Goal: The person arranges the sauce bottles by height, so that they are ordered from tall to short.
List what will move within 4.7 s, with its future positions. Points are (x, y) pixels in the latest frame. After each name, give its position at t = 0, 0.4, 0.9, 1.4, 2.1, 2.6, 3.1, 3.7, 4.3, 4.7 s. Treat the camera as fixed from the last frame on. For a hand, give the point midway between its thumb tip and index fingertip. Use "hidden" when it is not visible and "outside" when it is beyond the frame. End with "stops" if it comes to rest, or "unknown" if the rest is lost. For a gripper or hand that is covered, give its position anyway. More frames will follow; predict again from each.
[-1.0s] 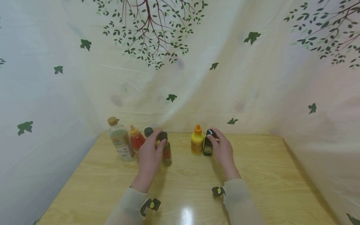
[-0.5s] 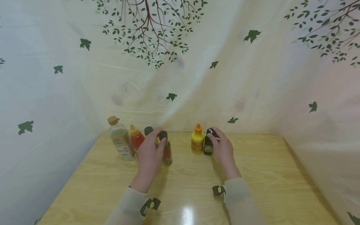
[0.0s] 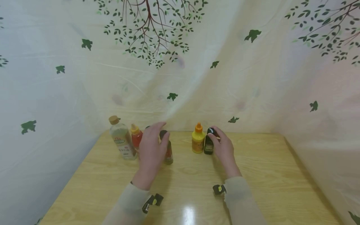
yellow squeeze bottle with orange cap: (198, 139) (198, 139) (198, 139) (198, 139) (199, 140) (199, 140) (197, 141) (192, 147) (186, 151) (184, 152)
left hand: (168, 128) (186, 125) (196, 124) (198, 124) (201, 126) (201, 127) (197, 127) (193, 133) (187, 138) (185, 140)

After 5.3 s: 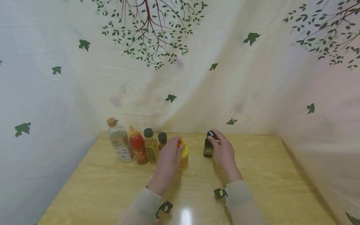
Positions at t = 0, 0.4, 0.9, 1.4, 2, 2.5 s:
small dark green bottle with black cap: (209, 144) (209, 144) (209, 145) (212, 146) (205, 154) (199, 156)
right hand: (210, 133) (210, 133) (210, 134) (213, 134) (207, 141) (199, 144)

